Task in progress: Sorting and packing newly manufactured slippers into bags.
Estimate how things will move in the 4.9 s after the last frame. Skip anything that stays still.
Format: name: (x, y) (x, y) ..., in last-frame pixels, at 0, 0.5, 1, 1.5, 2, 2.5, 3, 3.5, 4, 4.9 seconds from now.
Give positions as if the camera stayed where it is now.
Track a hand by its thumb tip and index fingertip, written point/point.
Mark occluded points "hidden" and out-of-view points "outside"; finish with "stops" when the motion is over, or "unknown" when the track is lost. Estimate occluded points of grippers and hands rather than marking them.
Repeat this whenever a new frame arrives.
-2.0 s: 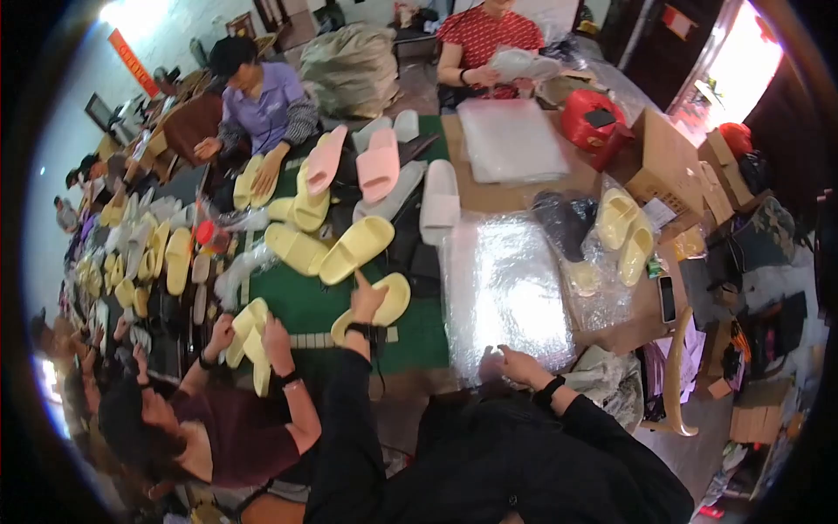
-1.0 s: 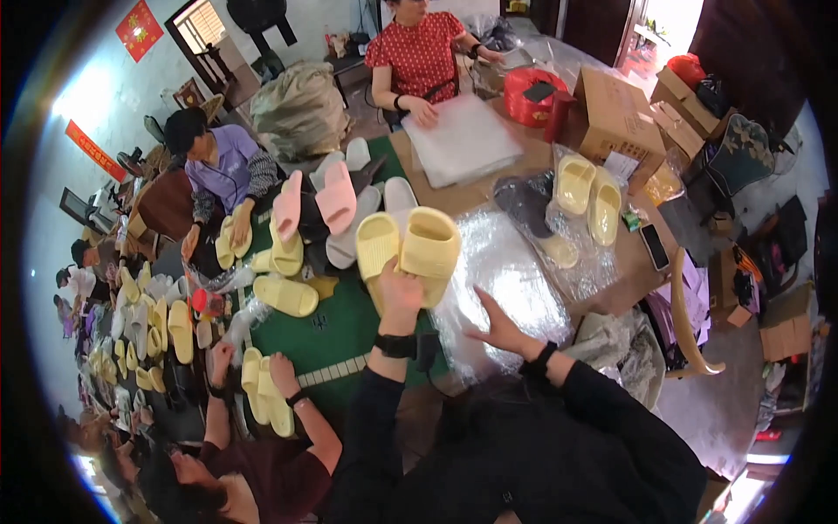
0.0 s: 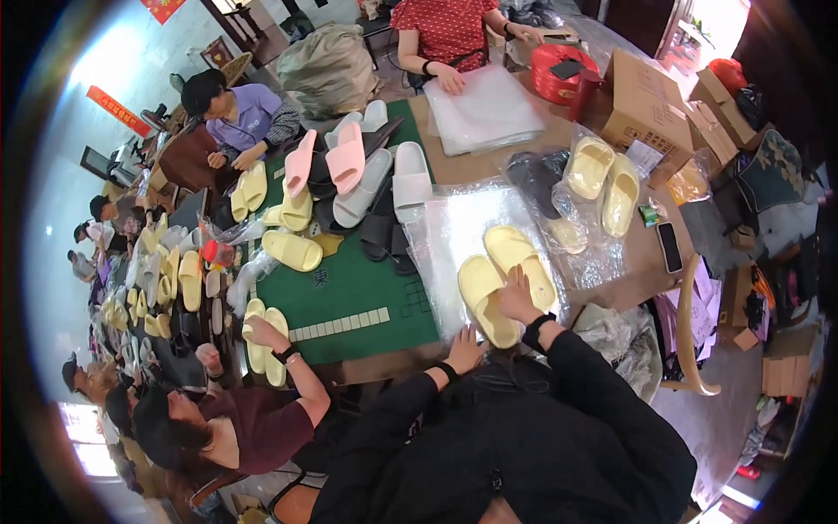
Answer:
pair of yellow slippers: (505, 284) (520, 314) (523, 330) (530, 300) (501, 259) (501, 242) (489, 252) (506, 276) (524, 278) (515, 285)
clear plastic bag: (482, 249) (482, 249) (489, 256) (480, 242) (487, 257) (489, 256) (490, 261) (512, 270) (529, 271) (522, 281)
left hand: (480, 356)/(488, 338) (488, 337)/(491, 316) (468, 296)/(475, 276) (484, 296)/(487, 277) (505, 339)/(521, 323) (478, 324)/(470, 294) (472, 330)/(474, 295) (470, 326)/(472, 305) (472, 309)/(474, 289) (408, 234)/(386, 217)
right hand: (499, 302)/(497, 292) (531, 308)/(525, 299) (533, 331)/(524, 324) (526, 312)/(529, 312) (491, 292)/(496, 284) (479, 260)/(488, 249) (477, 307)/(478, 286) (539, 267)/(528, 266) (569, 282)/(554, 280) (568, 285)/(550, 286)

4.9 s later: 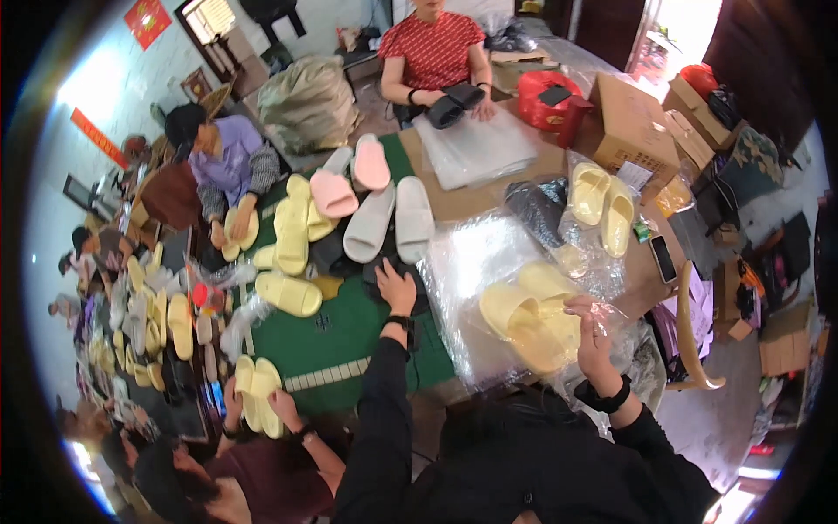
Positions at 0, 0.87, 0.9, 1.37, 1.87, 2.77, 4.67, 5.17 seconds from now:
pair of yellow slippers: (534, 318) (537, 327) (541, 327) (588, 313) (678, 359) (667, 426) (615, 418) (614, 417)
clear plastic bag: (542, 314) (544, 326) (548, 325) (601, 318) (682, 363) (670, 430) (618, 419) (617, 417)
light grey slipper: (369, 223) (367, 209) (367, 204) (405, 162) (489, 300) stops
light grey slipper: (414, 219) (414, 219) (414, 219) (419, 238) (455, 244) (469, 249) stops
grey-green woven sack: (628, 367) (628, 367) (628, 367) (628, 367) (628, 367) (639, 393) (645, 381) (655, 385)
left hand: (407, 274)/(383, 258) (360, 236)/(359, 232) (360, 231)/(359, 227) (370, 242)/(367, 224) (443, 268)/(436, 256) (587, 392)/(583, 372) (569, 370)/(570, 363) (587, 358)/(577, 359)
right hand: (586, 312)/(568, 315) (599, 322)/(582, 324) (602, 322)/(585, 324) (669, 335)/(654, 323) (731, 393)/(727, 374) (671, 440)/(664, 438) (620, 421)/(620, 435) (625, 406)/(619, 409)

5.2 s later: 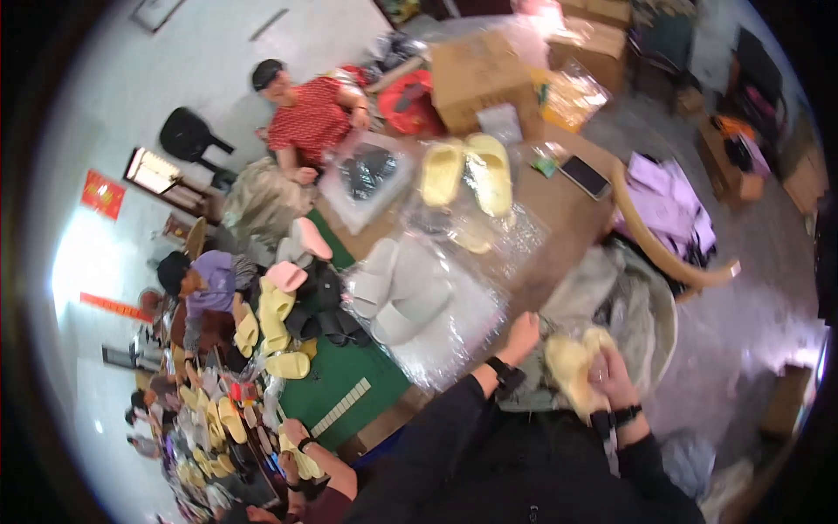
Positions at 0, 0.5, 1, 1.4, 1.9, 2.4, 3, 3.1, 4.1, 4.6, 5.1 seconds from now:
pair of yellow slippers: (579, 369) (565, 347) (577, 353) (583, 334) (599, 316) (613, 310) (613, 310) (613, 310) (613, 310) hidden hidden
clear plastic bag: (581, 369) (567, 348) (577, 353) (583, 334) (599, 316) (613, 310) (613, 310) (613, 310) (613, 310) hidden hidden
grey-green woven sack: (602, 321) (609, 337) (597, 339) (607, 335) (629, 324) (627, 316) (602, 319) (603, 318) (602, 318) (599, 317) (636, 322)
left hand: (536, 316)/(531, 320) (507, 318)/(512, 303) (519, 309)/(531, 311) (515, 311)/(531, 314) (506, 313)/(526, 318) (501, 309)/(519, 306) (496, 306)/(499, 294) (494, 302)/(496, 290) (480, 292)/(496, 296) (485, 283)/(506, 288) (468, 247)/(486, 250)
right hand: (599, 350)/(594, 355) (555, 341)/(561, 357) (546, 332)/(539, 341) (546, 309)/(552, 299) (536, 310)/(548, 301) (541, 312)/(547, 309) (674, 291)/(673, 286) (680, 294)/(680, 290) (646, 342)/(644, 336) (629, 373)/(630, 360) (730, 391)/(730, 381)

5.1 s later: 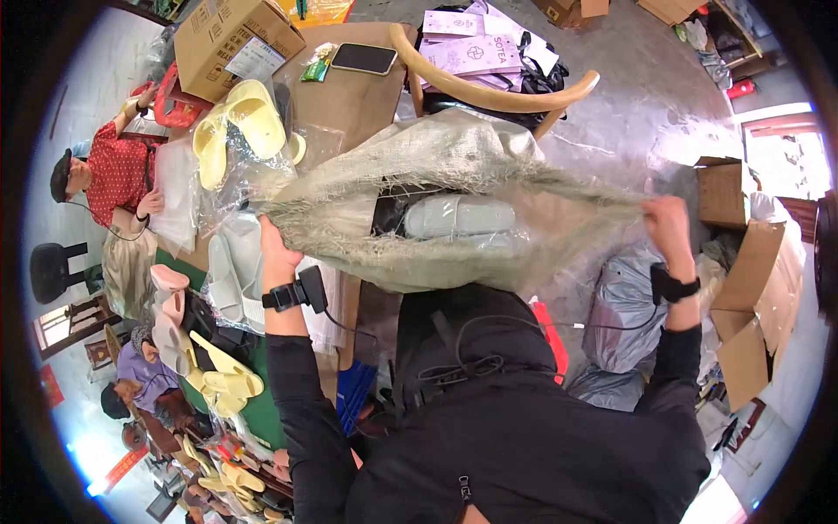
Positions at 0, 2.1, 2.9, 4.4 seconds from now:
grey-green woven sack: (445, 207) (448, 207) (411, 235) (433, 222)
bagged pair of yellow slippers: (237, 131) (237, 131) (232, 129) (186, 133)
left hand: (266, 209)/(288, 198) (420, 328)/(395, 309) (377, 301)/(373, 270) (384, 313)/(360, 265)
right hand: (651, 219)/(644, 209) (392, 254)/(381, 224) (280, 123)/(304, 107) (254, 123)/(252, 127)

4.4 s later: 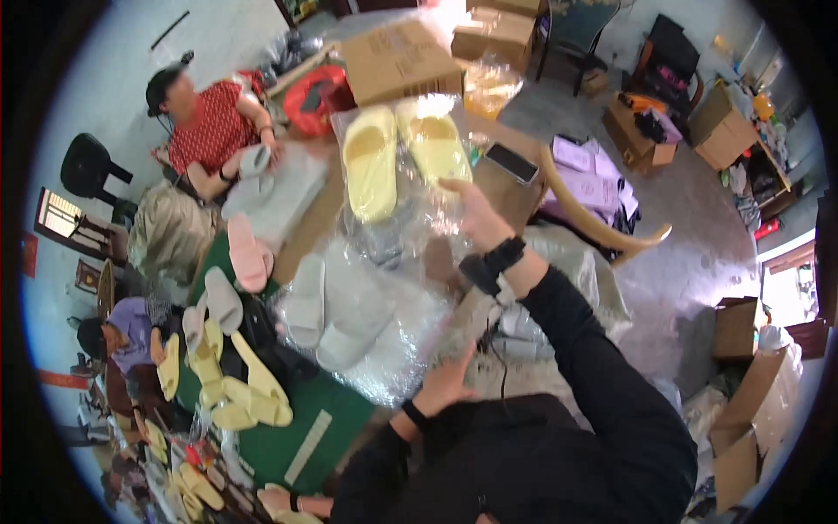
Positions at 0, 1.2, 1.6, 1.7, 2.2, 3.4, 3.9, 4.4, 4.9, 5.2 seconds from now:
grey-green woven sack: (543, 321) (562, 312) (586, 318) (573, 317) (557, 314) (526, 322) (526, 334) (501, 304) (490, 299) (494, 318)
bagged pair of yellow slippers: (402, 157) (559, 357) (537, 361) (536, 361) (532, 345) (510, 352) stops
bagged black and yellow slippers: (386, 238) (386, 238) (386, 238) (386, 238) (386, 238) (386, 238) (393, 240) (400, 222) (388, 236) (382, 249)
left hand: (474, 389)/(469, 342) (446, 324)/(452, 315) (498, 346)/(500, 339) (496, 360)/(498, 351) (463, 312)/(469, 314) (490, 358)/(479, 355) (495, 343)/(489, 350) (489, 334)/(483, 348) (488, 330)/(484, 338) (482, 341)/(482, 354)
right hand: (442, 185)/(429, 187) (583, 371)/(581, 366) (541, 352)/(543, 342) (533, 345)/(536, 340) (524, 321)/(531, 306) (499, 223)/(504, 220) (437, 232)/(451, 213) (422, 205)/(427, 204) (420, 221)/(423, 229) (414, 221)/(412, 231)

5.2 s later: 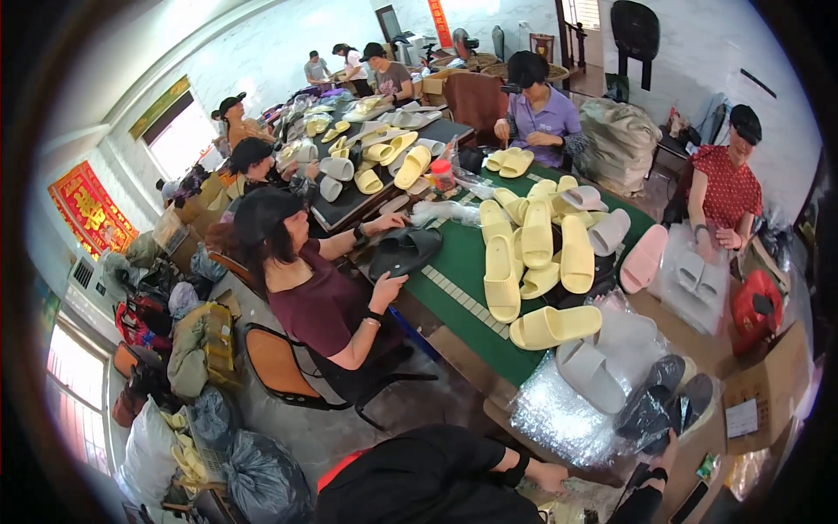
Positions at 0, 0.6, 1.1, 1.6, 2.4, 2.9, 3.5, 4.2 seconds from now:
grey-green woven sack: (576, 500) (575, 512) outside outside outside outside outside outside
bagged black and yellow slippers: (664, 403) outside outside outside outside stops
left hand: (565, 490)/(550, 489) (595, 460)/(586, 463) (604, 486)/(593, 493) (574, 494)/(567, 498) (557, 467)/(569, 464) (591, 454)/(592, 453) (595, 480)/(599, 485) (575, 489)/(581, 495)
right hand: (674, 429)/(664, 426) outside outside outside outside outside outside outside

